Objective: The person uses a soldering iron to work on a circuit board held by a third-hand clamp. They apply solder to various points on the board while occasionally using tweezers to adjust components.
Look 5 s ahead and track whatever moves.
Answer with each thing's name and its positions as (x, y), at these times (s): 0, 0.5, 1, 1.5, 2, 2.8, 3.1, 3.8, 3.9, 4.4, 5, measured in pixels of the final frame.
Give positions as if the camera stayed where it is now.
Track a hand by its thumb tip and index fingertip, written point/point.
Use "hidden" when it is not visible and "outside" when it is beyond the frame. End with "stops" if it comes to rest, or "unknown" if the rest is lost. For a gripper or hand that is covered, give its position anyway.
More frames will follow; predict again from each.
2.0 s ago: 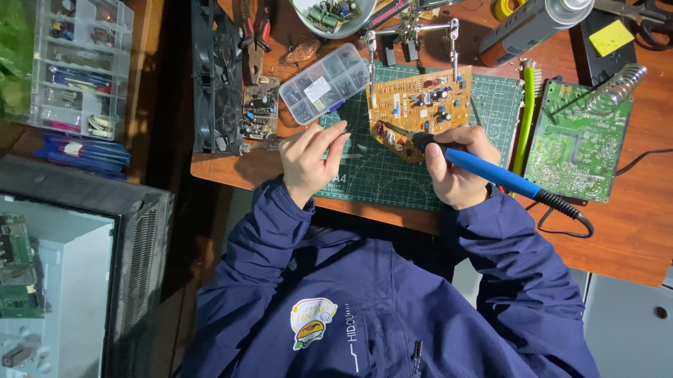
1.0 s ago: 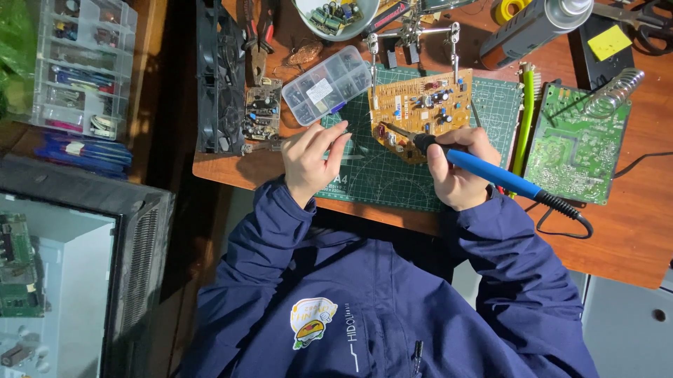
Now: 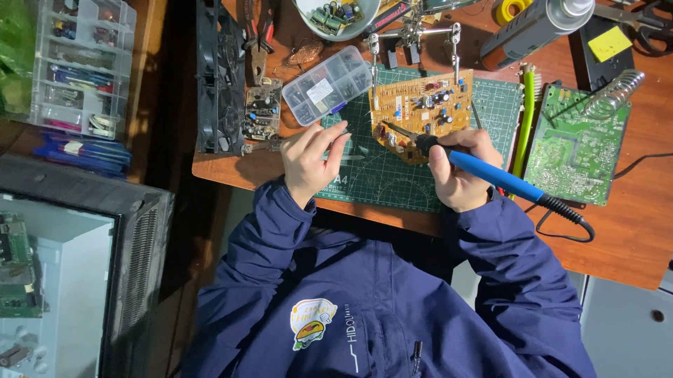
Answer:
blue soldering iron: (487, 171) (489, 168) (490, 168) (492, 169) (497, 168) (502, 193) (504, 194) (503, 200) (505, 199) (509, 203) (518, 204)
left hand: (347, 134)/(346, 126) (347, 135)/(346, 127) (348, 134)/(347, 127) (347, 134)/(346, 128) (347, 134)/(346, 126) (346, 133)/(345, 125) (345, 133)/(344, 123) (348, 134)/(342, 131) (348, 134)/(341, 130) (346, 133)/(346, 124) (371, 131)/(358, 125)
right hand: (437, 144)/(443, 143) (440, 139)/(444, 140) (439, 139)/(444, 139) (443, 140)/(446, 140) (455, 137)/(458, 137) (450, 160)/(456, 157) (457, 163)/(461, 160) (454, 172)/(457, 170) (455, 170)/(459, 169) (461, 172)/(464, 170) (471, 171)/(476, 170)

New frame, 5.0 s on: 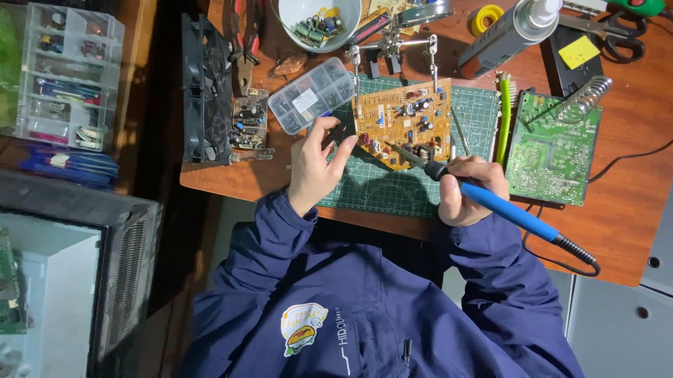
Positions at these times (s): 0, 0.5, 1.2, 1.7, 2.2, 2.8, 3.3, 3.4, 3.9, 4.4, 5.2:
blue soldering iron: (496, 204) (502, 221) (516, 217) (525, 223) (530, 226) (531, 225) (532, 228) (532, 230) (537, 226) stops
black tweezers: (334, 135) (348, 146) (332, 99) (328, 79) (330, 93) (335, 100) (337, 127) (338, 138) (342, 153) (335, 128) (313, 96)
orange circuit board: (403, 123) (403, 123) (403, 123) (411, 121) (419, 118) (431, 110) (434, 115) (433, 124) (434, 128) (430, 112) (395, 154)
third-hand clamp stand with magnifier: (391, 46) (391, 46) (391, 46) (393, 46) (387, 50) (383, 47) (375, 68) (374, 80) (370, 96) (366, 72) (387, 80)
left hand: (354, 137)/(342, 131) (350, 140)/(360, 131) (349, 104)/(342, 112) (357, 94)/(338, 98) (367, 107)/(347, 113) (373, 108)/(353, 114) (379, 135)/(358, 143) (378, 144)/(358, 152) (380, 152)/(358, 160) (372, 130)/(348, 135) (345, 123)/(323, 111)
right hand: (452, 173)/(456, 172) (463, 188)/(472, 183) (476, 185)/(485, 180) (481, 186)/(490, 180) (486, 187)/(499, 181) (488, 187)/(496, 181) (487, 189)/(496, 183) (486, 190)/(494, 185) (489, 187)/(493, 180) (493, 191)/(497, 184) (494, 190)/(505, 183)

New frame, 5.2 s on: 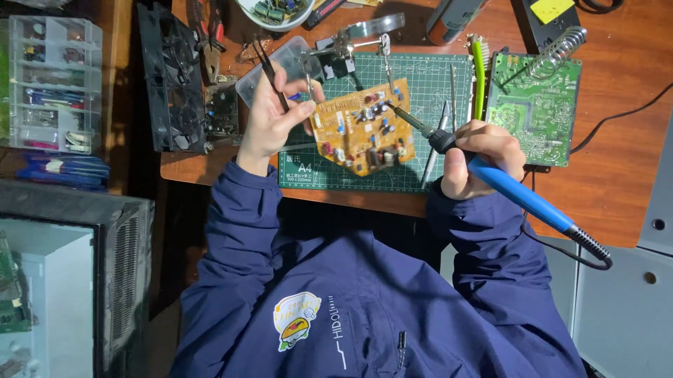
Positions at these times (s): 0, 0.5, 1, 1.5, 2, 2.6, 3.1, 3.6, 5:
blue soldering iron: (505, 185) (504, 183) (502, 182) (503, 186) (503, 185) (499, 183) (510, 193) (477, 196) (484, 193)
black tweezers: (270, 73) (262, 58) (260, 52) (278, 53) (293, 52) (287, 61) (327, 116) (361, 163) hidden
orange circuit board: (364, 127) (347, 133) (346, 129) (364, 123) (379, 111) (373, 111) stops
third-hand clamp stand with magnifier: (342, 49) (347, 49) (344, 44) (357, 38) (368, 29) (362, 29) stops
left hand: (307, 99)/(282, 88) (301, 81)/(289, 52) (301, 80)/(292, 39) (316, 76)/(294, 70) (326, 70)/(313, 48) (317, 70)/(304, 55) (351, 159)/(329, 164) (354, 175)/(364, 163) (351, 173)/(353, 180)
right hand: (454, 150)/(467, 143) (453, 148)/(465, 142) (452, 148)/(464, 142) (452, 151)/(465, 145) (453, 150)/(465, 144) (449, 148)/(462, 143) (464, 161)/(475, 159) (425, 170)/(430, 166) (433, 161)/(438, 159)

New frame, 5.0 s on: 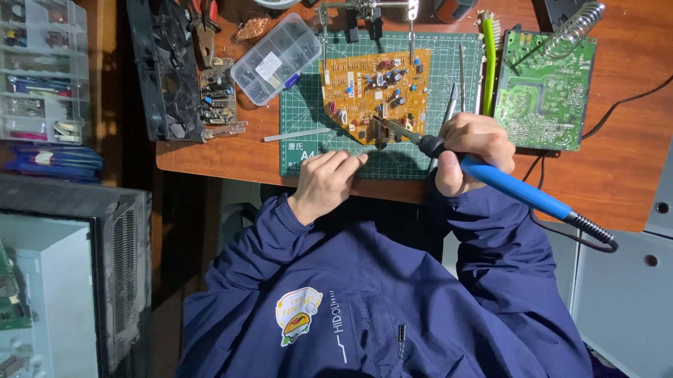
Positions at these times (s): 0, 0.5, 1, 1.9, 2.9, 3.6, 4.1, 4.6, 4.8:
blue soldering iron: (498, 182) (499, 155) (480, 128) (482, 144) (453, 143) stops
black tweezers: hidden (329, 113) (323, 82) (331, 80) (315, 79) (322, 85) (321, 85) (318, 87) (312, 85)
left hand: (356, 162)/(357, 168) (310, 121)/(322, 120) (306, 90)/(313, 95) (313, 90)/(323, 89) (302, 91)/(310, 86) (302, 96)/(315, 90) (300, 97)/(313, 91) (296, 101)/(311, 94) (292, 99)/(306, 92)
right hand: (445, 149)/(449, 147) (456, 128)/(460, 122) (442, 103)/(444, 96) (441, 111)/(440, 102) (413, 114)/(413, 103) stops

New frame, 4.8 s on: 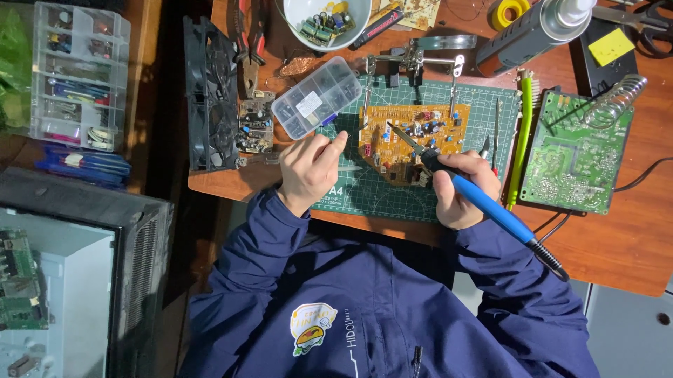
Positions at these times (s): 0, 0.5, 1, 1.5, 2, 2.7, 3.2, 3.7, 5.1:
blue soldering iron: (483, 203) (478, 201) (479, 203) (474, 200) (471, 194) (470, 194) (470, 192) (467, 192) (465, 200)
right hand: (445, 171)/(445, 159) (440, 170)/(439, 158) (439, 172)/(439, 160) (434, 169)/(435, 157) (429, 164)/(428, 153) (425, 160)/(423, 150) (425, 160)/(424, 151) (423, 161)/(422, 150) (421, 167)/(419, 158)

